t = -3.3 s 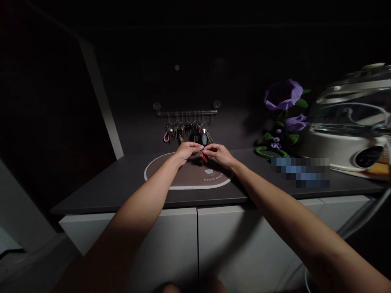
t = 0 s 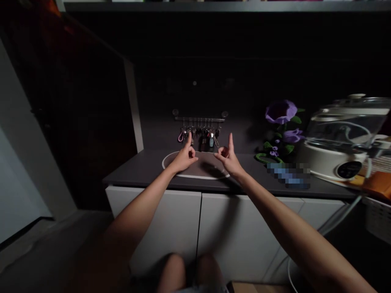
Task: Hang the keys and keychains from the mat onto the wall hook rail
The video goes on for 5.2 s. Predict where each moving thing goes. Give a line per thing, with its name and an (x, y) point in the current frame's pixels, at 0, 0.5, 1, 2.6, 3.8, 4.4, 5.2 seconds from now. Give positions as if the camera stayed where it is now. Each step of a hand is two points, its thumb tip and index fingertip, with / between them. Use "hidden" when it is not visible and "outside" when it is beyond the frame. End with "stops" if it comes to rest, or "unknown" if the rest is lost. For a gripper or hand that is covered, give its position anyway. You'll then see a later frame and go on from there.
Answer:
keychain with pink loop strap: (181, 136) (181, 136) (181, 136) (197, 124) (186, 158) stops
keys with red tag: (218, 134) (218, 134) (218, 134) (216, 121) (202, 158) stops
keychain with glossy dark fob: (211, 141) (211, 141) (211, 141) (207, 131) (214, 159) stops
left hand: (198, 159)/(190, 134) (192, 169)/(179, 145) (188, 141)/(177, 133) (193, 116)/(197, 117) (193, 127)/(187, 137) (175, 139)/(175, 154) (188, 155)/(189, 156)
right hand: (215, 154)/(231, 135) (209, 169)/(222, 146) (216, 141)/(226, 133) (209, 118)/(215, 120) (208, 127)/(209, 142) (217, 142)/(215, 158) (200, 148)/(199, 144)

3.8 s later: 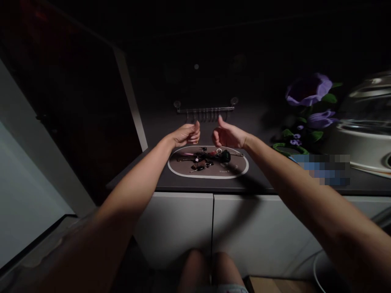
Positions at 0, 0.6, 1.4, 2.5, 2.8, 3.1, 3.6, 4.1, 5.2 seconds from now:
keychain with pink loop strap: (191, 155) (191, 155) (191, 155) (190, 148) (189, 144) (191, 146) (195, 147) (195, 150) (190, 146)
left hand: (199, 120)/(192, 132) (179, 136)/(180, 153) (195, 152)/(196, 153) (190, 142)/(191, 143) (190, 139)/(190, 140) (194, 140)/(193, 141) (194, 141)/(194, 140) (192, 143)/(195, 141) (187, 136)/(189, 140)
right hand: (216, 119)/(218, 136) (228, 135)/(226, 154) (207, 143)/(206, 139) (202, 147)/(200, 144) (200, 146)/(199, 143) (199, 142)/(198, 143) (199, 142)/(199, 143) (203, 138)/(204, 139) (195, 136)/(197, 138)

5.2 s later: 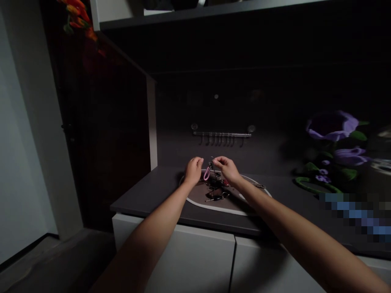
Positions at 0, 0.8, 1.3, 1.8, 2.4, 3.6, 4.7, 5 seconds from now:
keychain with pink loop strap: (208, 171) (198, 150) (198, 151) stops
left hand: (203, 159)/(204, 163) (192, 158)/(192, 161) (192, 159)/(193, 162) (197, 161)/(197, 164) (210, 183)/(210, 180) (204, 165)/(204, 168) (206, 166)/(206, 173) (209, 169)/(210, 172)
right hand: (212, 160)/(214, 162) (203, 141)/(202, 142) (203, 143)/(202, 144) (201, 146)/(202, 146) (214, 165)/(212, 164) (213, 173)/(211, 171) (215, 167)/(214, 167) (216, 165)/(215, 166)

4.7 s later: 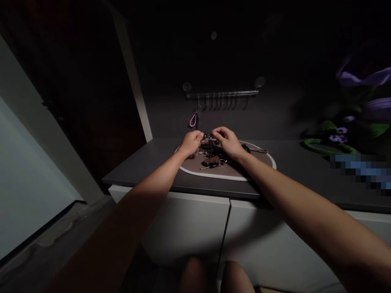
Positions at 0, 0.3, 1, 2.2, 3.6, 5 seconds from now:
key bunch with tan strap: (205, 142) (206, 143) (205, 144) (203, 117) hidden (204, 118)
left hand: (203, 133)/(203, 141) (206, 136)/(208, 139) (207, 133)/(206, 136) (194, 128)/(196, 134) (193, 129)/(196, 133) (215, 145)/(216, 145)
right hand: (213, 132)/(212, 133) (215, 131)/(214, 132) (211, 134)/(212, 135) (207, 105)/(206, 105) unknown

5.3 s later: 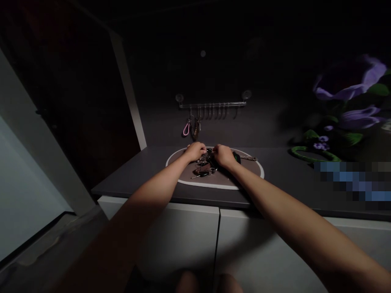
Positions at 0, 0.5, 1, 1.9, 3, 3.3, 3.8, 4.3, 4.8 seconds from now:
small key ring with silver keys: hidden (207, 152) (207, 145) (208, 133) (202, 122) stops
left hand: (205, 151)/(206, 152) (205, 145)/(205, 147) (206, 140)/(206, 141) (201, 132)/(203, 132) (191, 132)/(193, 134) (191, 132)/(194, 135) (192, 132)/(194, 135) (195, 136)/(196, 138) (197, 142)/(197, 143)
right hand: (216, 152)/(213, 150) (212, 152)/(210, 150) (209, 143)/(208, 143) (209, 127)/(210, 130) (204, 116)/(204, 116) (204, 118)/(202, 118) (206, 125)/(206, 124) (212, 141)/(210, 141) (211, 151)/(211, 150)

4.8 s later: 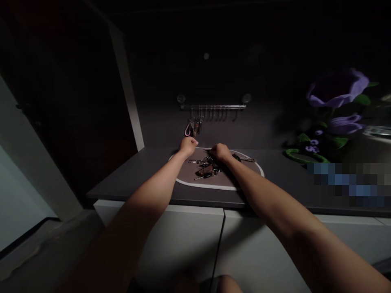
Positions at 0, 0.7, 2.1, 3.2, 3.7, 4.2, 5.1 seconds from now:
small key ring with dark key: (210, 152) (210, 151) (205, 140) (207, 120) (207, 122) stops
left hand: (198, 143)/(198, 145) (197, 146)/(200, 146) (204, 136)/(203, 136) (195, 135)/(196, 136) (194, 135)/(196, 136) (195, 137)/(195, 138) (200, 147)/(202, 147)
right hand: (211, 152)/(211, 151) (213, 149)/(211, 149) (206, 136)/(206, 138) (209, 114)/(207, 115) (210, 115)/(208, 115) (209, 119)/(208, 120) (213, 135)/(212, 135)

